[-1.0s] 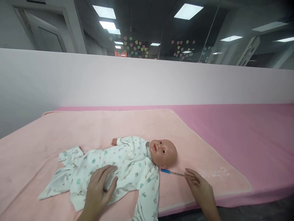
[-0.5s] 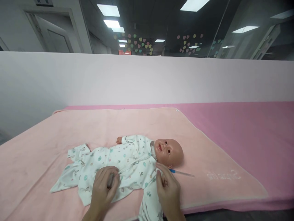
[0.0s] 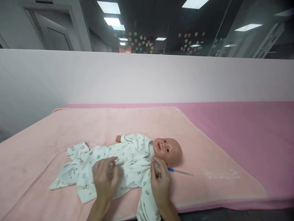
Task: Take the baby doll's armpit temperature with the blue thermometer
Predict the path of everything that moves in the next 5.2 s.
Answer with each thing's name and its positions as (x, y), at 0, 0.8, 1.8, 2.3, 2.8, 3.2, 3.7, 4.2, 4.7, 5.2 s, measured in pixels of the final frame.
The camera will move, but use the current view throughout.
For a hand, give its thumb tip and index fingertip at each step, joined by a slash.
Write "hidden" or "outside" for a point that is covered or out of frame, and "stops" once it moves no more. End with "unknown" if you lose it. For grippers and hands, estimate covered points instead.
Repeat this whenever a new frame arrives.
white patterned baby gown: (117, 167) (112, 166) (111, 161) (116, 166) stops
left hand: (115, 164)/(118, 160) (145, 159)/(151, 154) (146, 158)/(149, 156) (145, 160)/(147, 155) (143, 163)/(145, 159) (141, 161)/(145, 161) (140, 159)/(144, 159) (134, 157)/(136, 153) (127, 165)/(130, 159) (131, 170)/(133, 162)
right hand: (153, 165)/(151, 159) (151, 159)/(148, 153) (151, 159)/(147, 156) (152, 159)/(147, 159) (150, 161)/(145, 160) (149, 160)/(144, 158) (146, 161)/(142, 158) (146, 162)/(145, 158) (134, 169)/(129, 162) (137, 169)/(132, 166)

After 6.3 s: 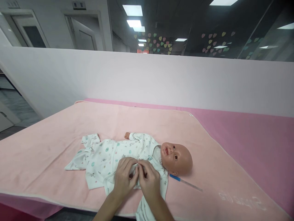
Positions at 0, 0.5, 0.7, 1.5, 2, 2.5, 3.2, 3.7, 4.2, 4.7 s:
left hand: (136, 167)/(139, 165) (135, 167)/(137, 164) (135, 167)/(137, 162) (135, 167)/(139, 163) (134, 167)/(138, 162) (133, 169)/(135, 167) (125, 166)/(125, 164) (118, 167)/(120, 169) (122, 172)/(126, 168) (125, 172)/(128, 169)
right hand: (142, 166)/(137, 164) (143, 165)/(137, 164) (143, 165)/(138, 165) (143, 164)/(139, 164) (143, 164)/(139, 164) (143, 165)/(139, 165) (145, 164)/(141, 164) (141, 167)/(137, 163) (132, 170)/(129, 170) (132, 169)/(130, 170)

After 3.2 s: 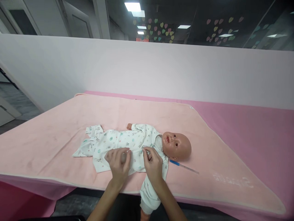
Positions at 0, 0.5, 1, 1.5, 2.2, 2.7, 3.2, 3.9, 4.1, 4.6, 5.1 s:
left hand: (128, 152)/(128, 150) (122, 153)/(124, 155) (126, 158)/(130, 155) (129, 158)/(131, 155) (127, 159)/(128, 154) (127, 159)/(125, 149) (129, 157)/(127, 149) (128, 158)/(127, 149) (127, 159)/(126, 149) (125, 160)/(123, 159) (132, 158)/(133, 154)
right hand: (147, 151)/(143, 150) (144, 153)/(140, 150) (135, 156)/(132, 156) (135, 155)/(133, 156) (133, 160)/(127, 156) (134, 156)/(131, 155) (134, 156)/(130, 155) (135, 155)/(132, 155) (135, 154)/(132, 155) (135, 155)/(132, 155) (136, 154)/(134, 153)

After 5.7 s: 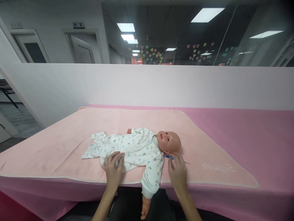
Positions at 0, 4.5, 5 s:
right hand: (171, 159)/(169, 155) (183, 163)/(183, 161) (184, 163)/(183, 161)

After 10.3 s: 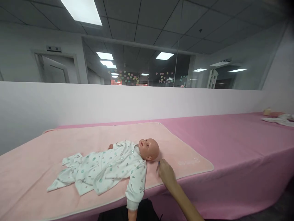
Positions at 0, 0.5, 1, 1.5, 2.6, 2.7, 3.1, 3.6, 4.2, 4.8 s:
left hand: (151, 201)/(152, 197) (133, 152)/(133, 150) (130, 154)/(132, 151) (129, 153)/(129, 151) (129, 154)/(130, 154) (129, 155)/(130, 154) (129, 155)/(130, 154) (129, 155)/(129, 150) (130, 156)/(131, 153) (120, 159)/(122, 158)
right hand: (162, 165)/(157, 164) (137, 156)/(132, 150) (133, 155)/(130, 149) (133, 153)/(131, 149) (133, 154)/(130, 151) (133, 154)/(130, 151) (133, 154)/(130, 153) (134, 153)/(132, 152) (135, 152)/(133, 154) (128, 157)/(123, 153)

